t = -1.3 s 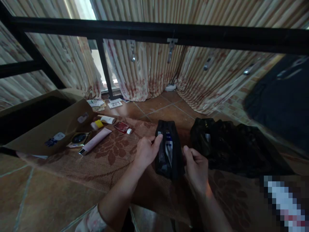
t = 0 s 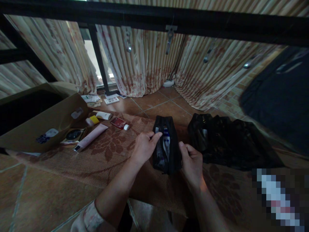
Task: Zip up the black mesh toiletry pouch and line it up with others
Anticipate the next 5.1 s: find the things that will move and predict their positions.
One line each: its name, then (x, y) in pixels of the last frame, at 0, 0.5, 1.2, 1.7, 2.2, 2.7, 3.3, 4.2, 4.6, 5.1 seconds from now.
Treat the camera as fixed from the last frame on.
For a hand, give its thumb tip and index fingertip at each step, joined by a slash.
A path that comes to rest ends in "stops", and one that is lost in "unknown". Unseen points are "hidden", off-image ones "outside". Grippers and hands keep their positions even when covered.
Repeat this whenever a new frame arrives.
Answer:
left hand: (161, 133)/(152, 144) (156, 137)/(153, 144) (155, 142)/(153, 147) (155, 140)/(152, 146) (158, 147)/(152, 154) (153, 149)/(150, 154) (162, 156)/(153, 163) (163, 155)/(153, 162) (160, 143)/(151, 155) (158, 147)/(151, 155)
right hand: (180, 142)/(183, 156) (181, 143)/(183, 156) (181, 143)/(183, 156) (179, 145)/(181, 157) (178, 148)/(178, 157) (176, 149)/(177, 158) (176, 153)/(183, 166) (178, 150)/(185, 164) (177, 156)/(187, 168) (175, 158)/(182, 170)

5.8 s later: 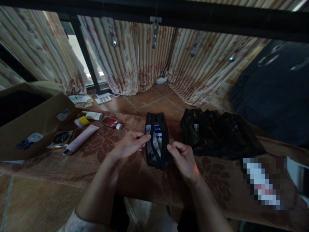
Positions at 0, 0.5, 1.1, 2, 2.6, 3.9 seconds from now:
right hand: (168, 146)/(175, 157) (168, 145)/(172, 156) (169, 143)/(176, 156) (169, 142)/(173, 153) (170, 143)/(172, 151) (172, 138)/(173, 148)

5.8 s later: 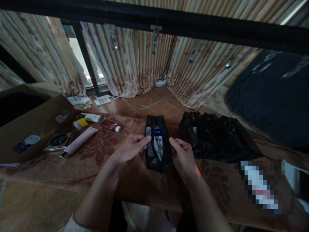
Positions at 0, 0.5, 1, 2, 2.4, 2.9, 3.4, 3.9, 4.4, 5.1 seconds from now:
left hand: (152, 137)/(145, 149) (149, 132)/(143, 145) (148, 131)/(142, 144) (143, 134)/(138, 142) (146, 128)/(141, 135) (146, 128)/(142, 136) (151, 131)/(141, 141) stops
right hand: (170, 138)/(175, 152) (167, 154)/(174, 161) (175, 139)/(178, 150) (175, 139)/(177, 151) (173, 140)/(176, 152) (174, 139)/(177, 151) (174, 139)/(177, 151) (174, 139)/(176, 151) stops

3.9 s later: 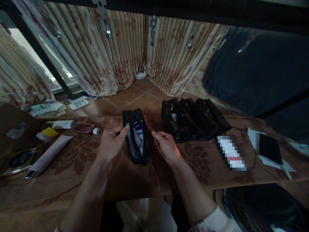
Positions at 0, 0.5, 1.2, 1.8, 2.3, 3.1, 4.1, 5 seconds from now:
right hand: (152, 131)/(157, 142) (151, 132)/(156, 142) (151, 131)/(155, 142) (151, 132)/(155, 142) (152, 134)/(156, 143) (145, 172)/(149, 173) (143, 173)/(144, 177) (145, 169)/(143, 173)

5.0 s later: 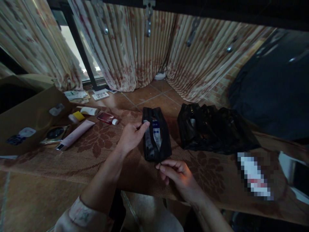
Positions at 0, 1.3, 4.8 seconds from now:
black mesh toiletry pouch: (156, 135) (158, 136) (149, 139)
left hand: (149, 123)/(141, 135) (152, 126)/(142, 138) (144, 125)/(152, 129)
right hand: (159, 166)/(155, 169) (164, 159)/(162, 170) (164, 141)/(159, 141)

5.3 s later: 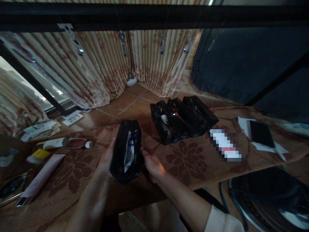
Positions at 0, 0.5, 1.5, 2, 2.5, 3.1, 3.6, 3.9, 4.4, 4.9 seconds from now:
black mesh toiletry pouch: (127, 151) (129, 150) (140, 139) (146, 134) (147, 133) (149, 127) stops
left hand: (119, 141)/(131, 141) (119, 141)/(131, 141) (126, 139)/(129, 137) (137, 145)/(138, 138) (148, 159)/(145, 146) (151, 148)/(146, 141) (150, 149)/(146, 140) (147, 154)/(144, 141) (139, 156)/(139, 144) (123, 147)/(123, 146)
right hand: (140, 148)/(136, 148) (141, 146)/(137, 147) (151, 137)/(147, 137) (156, 133)/(152, 134) (158, 139)/(154, 140) (163, 145)/(159, 144) (154, 150)/(151, 154) (151, 147)/(150, 153) (144, 148)/(143, 156) (128, 156)/(131, 163)

